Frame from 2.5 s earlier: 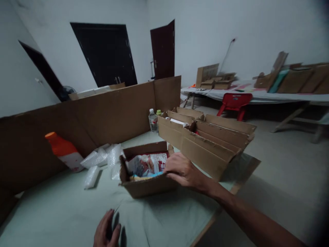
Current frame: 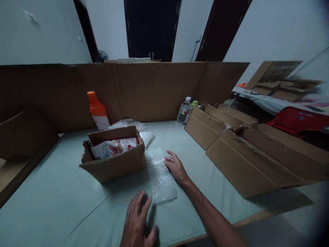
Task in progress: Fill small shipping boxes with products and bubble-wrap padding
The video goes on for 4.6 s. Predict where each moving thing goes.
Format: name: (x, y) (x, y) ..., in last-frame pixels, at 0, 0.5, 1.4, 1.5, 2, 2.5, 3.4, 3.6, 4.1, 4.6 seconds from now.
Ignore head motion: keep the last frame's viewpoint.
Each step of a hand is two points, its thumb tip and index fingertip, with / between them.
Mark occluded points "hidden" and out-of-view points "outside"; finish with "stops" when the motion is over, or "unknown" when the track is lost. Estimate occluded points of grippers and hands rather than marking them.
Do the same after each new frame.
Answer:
clear bubble-wrap sheet: (161, 176) (160, 187) (159, 181) (160, 182) (159, 182) (158, 182) (156, 191) stops
left hand: (149, 220)/(150, 198) (146, 213)/(154, 201) (152, 197)/(156, 191) (153, 196)/(158, 189) (151, 195)/(154, 186) (151, 199)/(153, 189) (148, 200)/(150, 191) (150, 208)/(151, 195) (148, 201)/(151, 194) (146, 197)/(143, 186)
right hand: (165, 161)/(165, 151) (166, 198)/(162, 199) (175, 201)/(173, 183) (169, 201)/(167, 184) (169, 193)/(164, 184) (169, 200)/(162, 195) (166, 208)/(158, 196) (164, 204)/(159, 197) (168, 203)/(163, 192) (164, 199)/(160, 193)

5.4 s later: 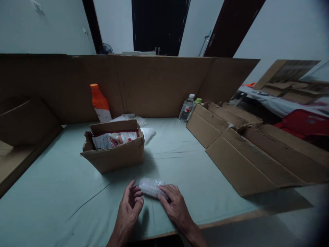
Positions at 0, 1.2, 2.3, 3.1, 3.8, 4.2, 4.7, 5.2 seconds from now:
clear bubble-wrap sheet: (152, 188) (148, 194) (147, 194) (147, 194) (147, 195) (146, 195) (147, 198) (143, 196)
left hand: (141, 194)/(134, 182) (144, 199)/(143, 186) (142, 196)/(143, 188) (141, 197)/(142, 188) (142, 199)/(142, 189) (142, 198)/(143, 189) (139, 199)/(142, 190) (138, 193)/(139, 190)
right hand: (159, 194)/(155, 189) (156, 201)/(153, 201) (155, 200)/(151, 197) (154, 199)/(151, 196) (154, 199)/(151, 196) (155, 199)/(151, 197) (155, 200)/(151, 199) (150, 200)/(145, 199)

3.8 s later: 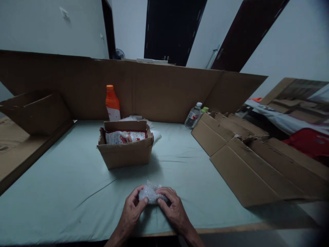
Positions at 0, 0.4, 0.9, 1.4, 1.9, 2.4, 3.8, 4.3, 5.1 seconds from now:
clear bubble-wrap sheet: (152, 194) (151, 195) (151, 197) (148, 194) (146, 190) (144, 192) (144, 197) stops
left hand: (148, 197)/(147, 188) (148, 196)/(147, 189) (145, 197)/(147, 189) (145, 190)/(144, 188) (140, 184)/(139, 182) (141, 186)/(138, 182) (140, 192)/(140, 191) stops
right hand: (159, 199)/(155, 196) (159, 199)/(155, 196) (159, 200)/(155, 199) (155, 199)/(151, 198) (152, 195)/(147, 193) (152, 196)/(147, 194) (151, 198)/(148, 197) stops

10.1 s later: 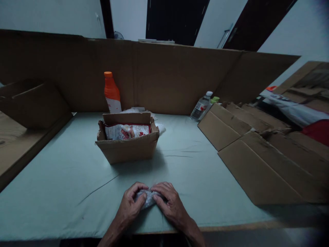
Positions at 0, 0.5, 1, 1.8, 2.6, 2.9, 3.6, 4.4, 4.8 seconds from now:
clear bubble-wrap sheet: (148, 198) (148, 198) (148, 199) (148, 198) (148, 199) (148, 199) (148, 199) (149, 199) (143, 181)
left hand: (146, 193)/(148, 191) (146, 194)/(148, 191) (145, 195)/(147, 190) (146, 195)/(148, 192) (146, 195)/(148, 193) (145, 196)/(148, 193) (146, 194)/(148, 193) (146, 194)/(150, 191) (132, 174)/(132, 170)
right hand: (154, 195)/(149, 192) (154, 195)/(150, 193) (154, 195)/(149, 193) (153, 196)/(149, 192) (154, 195)/(149, 193) (154, 195)/(149, 193) (154, 195)/(150, 192) (153, 194)/(150, 196) (151, 175)/(147, 176)

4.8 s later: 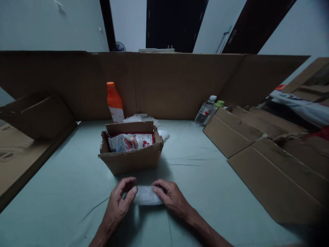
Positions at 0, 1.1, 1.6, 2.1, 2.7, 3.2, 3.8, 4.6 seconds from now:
clear bubble-wrap sheet: (147, 195) hidden (145, 180) (139, 193) (140, 190) (152, 209) (155, 203) (158, 200)

